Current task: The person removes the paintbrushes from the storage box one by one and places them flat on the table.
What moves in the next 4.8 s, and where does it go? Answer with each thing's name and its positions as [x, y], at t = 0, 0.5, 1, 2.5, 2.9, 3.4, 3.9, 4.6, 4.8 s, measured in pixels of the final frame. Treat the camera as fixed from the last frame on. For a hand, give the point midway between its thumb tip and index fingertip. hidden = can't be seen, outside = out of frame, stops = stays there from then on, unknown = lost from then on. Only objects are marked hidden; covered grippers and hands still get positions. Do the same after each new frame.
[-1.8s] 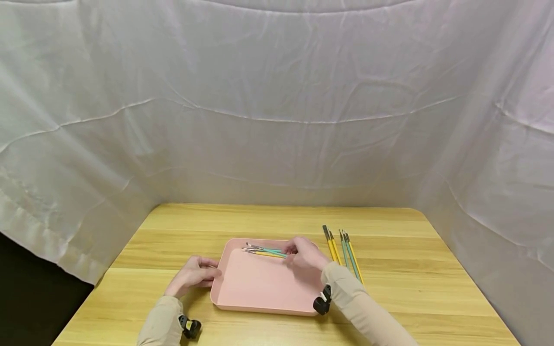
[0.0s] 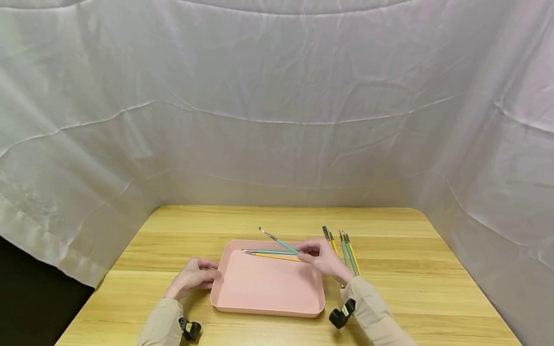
teal-handled paintbrush: [290, 248] [299, 248] [309, 248] [322, 250] [326, 247] [330, 246] [333, 246] [343, 248] [346, 248]
right hand: [297, 253] [307, 256] [315, 255] [327, 257] [331, 255] [334, 254] [336, 254] [344, 255] [348, 255]

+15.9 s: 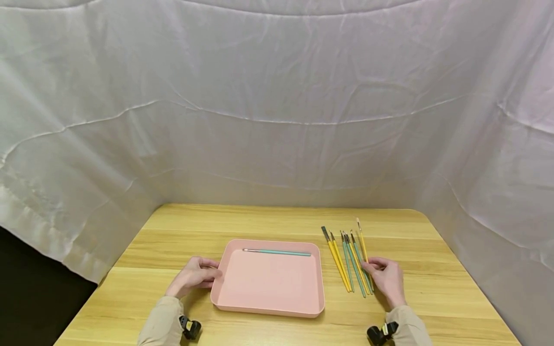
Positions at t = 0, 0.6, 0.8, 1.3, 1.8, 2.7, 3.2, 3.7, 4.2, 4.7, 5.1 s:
yellow-handled paintbrush: [364, 252] [368, 260] stops
right hand: [366, 263] [368, 266] [368, 267] [367, 266] [367, 267] [356, 253] [318, 249] [293, 252] [284, 254] [280, 256] [279, 257]

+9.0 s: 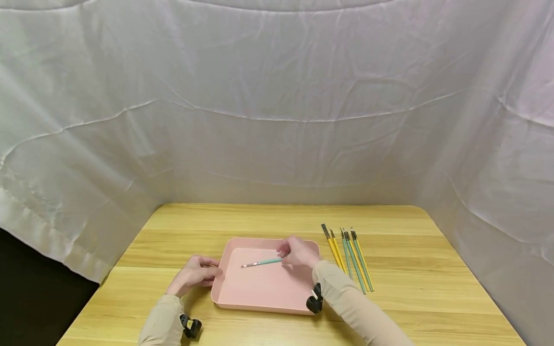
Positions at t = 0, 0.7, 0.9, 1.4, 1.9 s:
teal-handled paintbrush: [274, 260] [276, 265] [276, 264] [276, 255] [281, 249]

